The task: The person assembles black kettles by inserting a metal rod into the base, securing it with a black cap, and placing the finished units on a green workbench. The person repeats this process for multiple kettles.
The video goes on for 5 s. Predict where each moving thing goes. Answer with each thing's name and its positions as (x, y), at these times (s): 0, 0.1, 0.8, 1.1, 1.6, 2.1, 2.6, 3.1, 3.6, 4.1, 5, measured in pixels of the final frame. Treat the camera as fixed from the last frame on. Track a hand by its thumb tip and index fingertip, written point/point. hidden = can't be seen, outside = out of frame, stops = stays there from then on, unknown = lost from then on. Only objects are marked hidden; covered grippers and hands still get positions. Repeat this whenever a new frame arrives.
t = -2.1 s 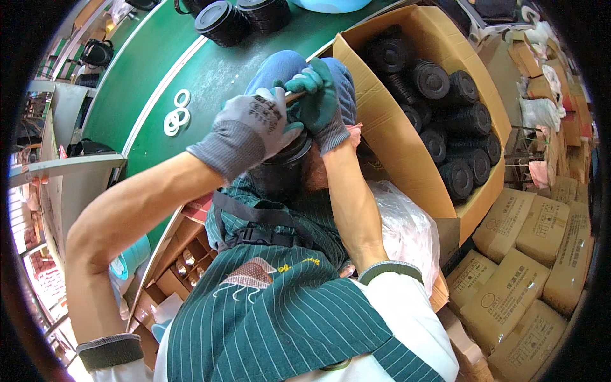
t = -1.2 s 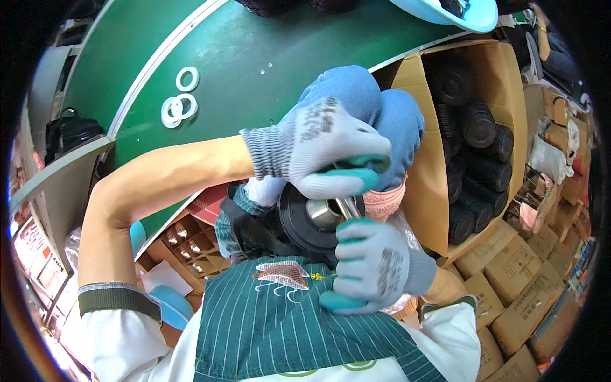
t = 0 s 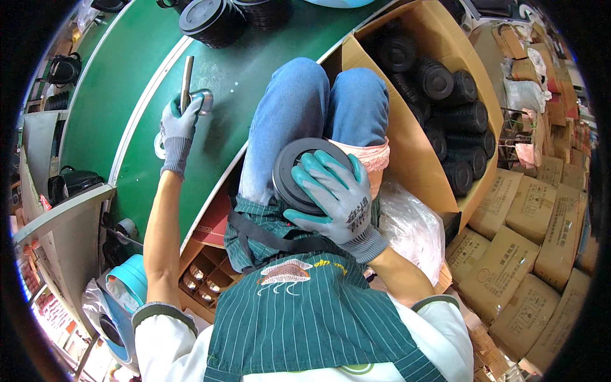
metal T-handle wrench: (189, 99) (196, 98) (328, 146) (333, 160) (327, 160) (213, 92) (207, 89) stops
black kettle: (307, 180) (310, 181) (345, 187) (345, 187) (345, 187) (310, 175) (316, 142) (137, 76) (154, 1) outside outside
black kettle: (80, 183) (80, 183) (80, 183) (80, 183) (80, 183) (80, 183) (80, 183) (80, 183) (80, 183) (66, 186) (193, 97)
left hand: (199, 98)/(192, 103) (204, 100)/(197, 105) (320, 172)/(313, 134) (322, 185)/(309, 152) (303, 187)/(321, 133) (223, 98)/(211, 90) (231, 180)/(206, 140) (134, 101)/(108, 90) (151, 3)/outside (81, 175)/(74, 176) (165, 186)/(147, 157)
right hand: (293, 220)/(299, 172) (293, 222)/(300, 173) (363, 109)/(330, 91) (386, 121)/(359, 139) (382, 181)/(369, 201) (299, 215)/(311, 166) (343, 200)/(374, 152) (293, 76)/(247, 94) (310, 80)/(260, 95) (305, 79)/(256, 94) (259, 125)/(264, 69)

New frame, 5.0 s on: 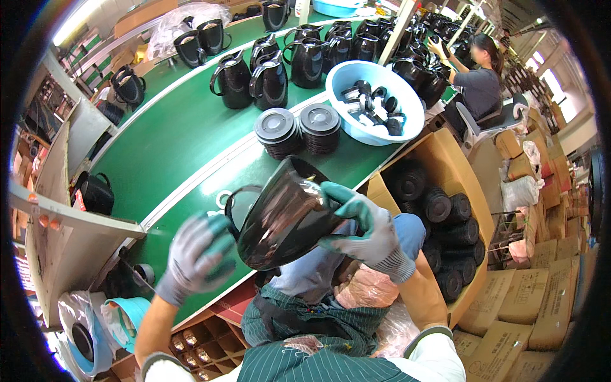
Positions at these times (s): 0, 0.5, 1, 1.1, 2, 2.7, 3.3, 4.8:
black kettle: (286, 215) (247, 217) (243, 231) (249, 229) (261, 255) (291, 254) (313, 263) (353, 260)
round black base cap: (319, 118) (319, 118) (312, 122) (320, 135) (342, 269) (355, 250) (366, 259) hidden
left hand: (231, 263)/(233, 239) (210, 215)/(217, 205) (221, 233)/(235, 228) (224, 228)/(240, 223) (227, 228)/(247, 227) (248, 235)/(250, 224) (260, 245)/(260, 227) (329, 286)/(341, 220)
right hand: (325, 245)/(335, 211) (308, 183)/(302, 177) (318, 148)/(308, 93) (320, 169)/(316, 106) (330, 311)/(338, 228) (343, 272)/(340, 209) (369, 279)/(373, 220) (373, 261)/(379, 237)

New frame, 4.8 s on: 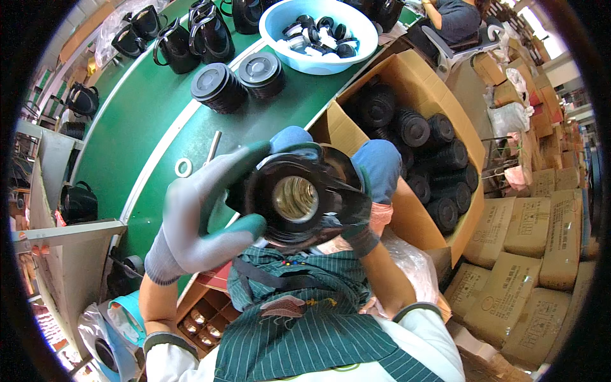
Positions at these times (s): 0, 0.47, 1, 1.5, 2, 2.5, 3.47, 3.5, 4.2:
metal T-handle wrench: (213, 151) (213, 151) (213, 151) (213, 151) (213, 151) (213, 151) (213, 151) (213, 151) (205, 165)
black kettle: (301, 196) (334, 209) (326, 214) (300, 184) (282, 175) (298, 196) (307, 225) (310, 225) (302, 242)
round black base cap: hidden hidden hidden (348, 212) (351, 189) (364, 189) (311, 197) (314, 197) (305, 214)
left hand: (251, 228)/(251, 147) (274, 249)/(271, 162) (301, 281)/(283, 239) (273, 216)/(276, 182) (226, 158)/(234, 144) (231, 199)/(238, 161) (316, 239)/(312, 192) (315, 238)/(312, 193) (214, 175)/(198, 165)
right hand: (339, 195)/(343, 167) (350, 198)/(348, 171) (353, 208)/(346, 182) (351, 203)/(343, 179) (355, 209)/(377, 165) (384, 192)/(368, 151) (328, 196)/(323, 181) (332, 195)/(324, 182) (343, 217)/(347, 185)

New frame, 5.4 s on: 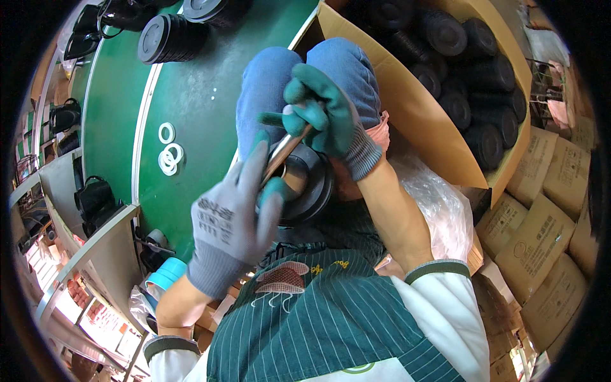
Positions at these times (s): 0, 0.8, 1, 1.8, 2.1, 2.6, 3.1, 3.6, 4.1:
metal T-handle wrench: (284, 156) (146, 148) (173, 154) (239, 166) (210, 158) (250, 237) (271, 180) (280, 171) (304, 171)
left hand: (274, 195)/(261, 140) (234, 104)/(261, 83) (266, 94)/(294, 78) (352, 109)/(345, 127) (352, 88)/(370, 88) (282, 178)/(265, 155) (283, 194)/(242, 161) (307, 192)/(262, 160) (315, 197)/(293, 154)
right hand: (310, 96)/(294, 85) (346, 214)/(341, 206) (326, 255)/(334, 231) (289, 280)/(295, 269) (263, 272)/(264, 252) (418, 74)/(344, 58) (325, 119)/(300, 100) (271, 79)/(276, 96) (341, 87)/(333, 106)

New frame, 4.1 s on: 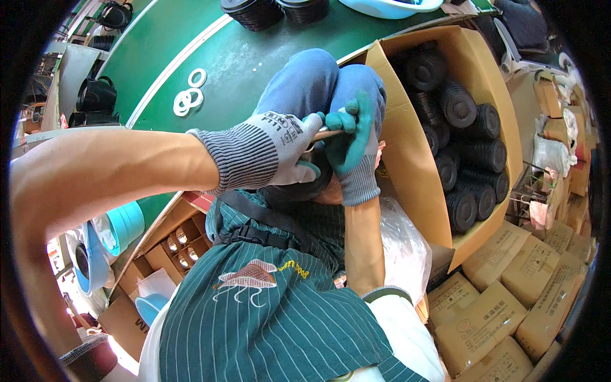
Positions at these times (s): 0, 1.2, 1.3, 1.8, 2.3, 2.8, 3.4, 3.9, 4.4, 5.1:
metal T-handle wrench: (322, 136) (217, 74) stops
black kettle: (294, 189) (299, 183) (303, 173) (216, 81) outside outside stops
black kettle: (96, 95) (96, 95) (96, 95) (96, 95) (96, 95) (86, 98) (142, 71) (195, 118) (204, 123) (200, 130)
round black base cap: (305, 172) (291, 195) (295, 189) (271, 53) hidden hidden hidden hidden hidden hidden
round black base cap: (239, 3) (239, 3) (239, 3) (239, 3) (239, 3) (239, 3) (239, 3) (239, 3) (238, 1) (198, 93)
left hand: (310, 175)/(307, 134) (229, 83)/(214, 71) (223, 88)/(206, 66) (170, 109)/(152, 78) outside (96, 99)/(90, 92) (141, 120)/(139, 89) (200, 145)/(214, 129) (214, 144)/(217, 120) (200, 128)/(222, 111)
right hand: (366, 101)/(354, 111) (285, 228)/(282, 192) (295, 211)/(300, 169) (286, 57)/(265, 63) (275, 73)/(251, 86) (275, 75)/(254, 87) (177, 102)/(154, 71) (196, 145)/(206, 113) (235, 25)/outside (212, 169)/(172, 80)

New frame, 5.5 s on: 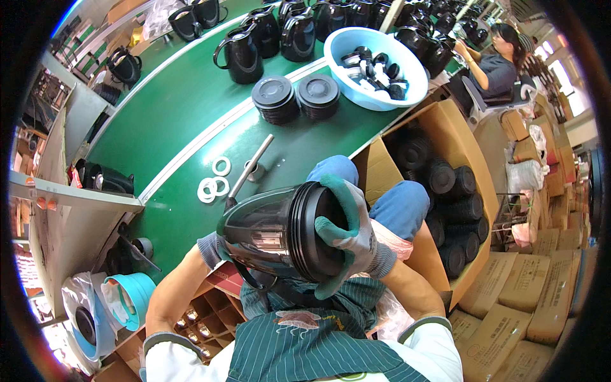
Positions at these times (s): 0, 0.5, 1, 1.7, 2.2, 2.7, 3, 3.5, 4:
black kettle: (265, 232) (302, 217) (307, 231) (288, 214) (284, 221) (294, 220) (305, 212) (331, 232) (383, 249)
round black base cap: (317, 232) (351, 209) (353, 230) (352, 213) (354, 221) (360, 223) (367, 211) (376, 236) hidden
left hand: (263, 238)/(278, 206) (239, 204)/(242, 188) (267, 219)/(273, 205) (251, 202)/(256, 190) (246, 207)/(253, 197) (246, 208)/(251, 197) (259, 194)/(259, 175) (315, 219)/(325, 189) (370, 281)/(402, 210)
right hand: (319, 298)/(311, 230) (348, 214)/(342, 184) (362, 198)/(342, 186) (360, 218)/(364, 174) (353, 210)/(343, 185) (359, 260)/(371, 188) (377, 241)/(378, 177) (365, 231)/(371, 208) (391, 226)/(381, 211)

